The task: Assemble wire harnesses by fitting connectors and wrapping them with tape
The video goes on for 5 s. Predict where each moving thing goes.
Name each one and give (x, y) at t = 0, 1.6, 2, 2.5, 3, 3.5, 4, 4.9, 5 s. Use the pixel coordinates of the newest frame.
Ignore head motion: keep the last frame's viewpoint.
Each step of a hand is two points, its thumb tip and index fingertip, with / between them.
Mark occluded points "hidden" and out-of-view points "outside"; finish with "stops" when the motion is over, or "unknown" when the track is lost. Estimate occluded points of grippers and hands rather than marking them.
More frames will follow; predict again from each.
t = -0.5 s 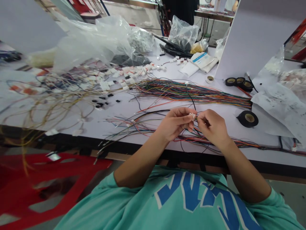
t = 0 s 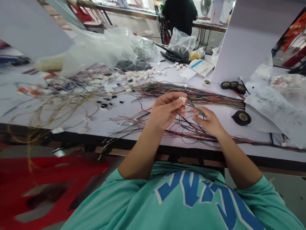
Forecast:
small white plastic connector: (183, 100) (149, 178) stops
multicolored wire harness: (197, 131) (168, 138) (168, 138) (169, 131) (170, 132) (168, 131) (167, 131) (162, 133) (162, 133)
left hand: (187, 101)/(185, 97) (117, 183)/(109, 191) (145, 140)/(145, 126) (138, 119)/(140, 116) (140, 106)/(141, 100) (124, 109)/(127, 104) (119, 126)/(120, 128) (116, 122)/(109, 126) (116, 121)/(110, 127)
right hand: (192, 116)/(191, 111) (175, 128)/(173, 125) (161, 131)/(162, 122) (160, 136)/(161, 129) (162, 139)/(159, 136) stops

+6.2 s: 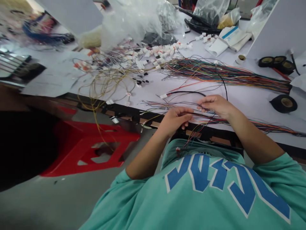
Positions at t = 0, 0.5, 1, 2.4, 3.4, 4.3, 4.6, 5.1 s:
left hand: (194, 117)/(194, 113) (198, 110)/(193, 110) (148, 90)/(148, 91) (163, 87)/(167, 88) (154, 95)/(156, 96) (142, 106)/(146, 103) (141, 105)/(144, 102) (160, 105)/(164, 99)
right hand: (199, 108)/(197, 105) (200, 112)/(198, 111) (201, 106)/(202, 105) (198, 103)/(203, 103) (202, 115)/(200, 112) (201, 112)/(202, 114) (200, 110)/(203, 113) (199, 101)/(201, 105)

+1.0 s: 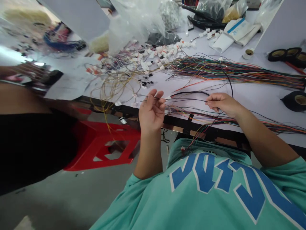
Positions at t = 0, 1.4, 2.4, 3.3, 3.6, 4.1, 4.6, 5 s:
left hand: (153, 91)/(153, 92) (167, 88)/(171, 88) (158, 95)/(160, 96) (147, 106)/(151, 103) (146, 106)/(149, 102) (165, 105)/(168, 100) (191, 116)/(190, 115) (192, 114)/(191, 115)
right hand: (206, 105)/(206, 104) (203, 103)/(208, 102) (207, 114)/(205, 111) (205, 111)/(207, 114) (204, 109)/(208, 113) (203, 101)/(205, 104) (211, 89)/(214, 94) (209, 90)/(213, 95)

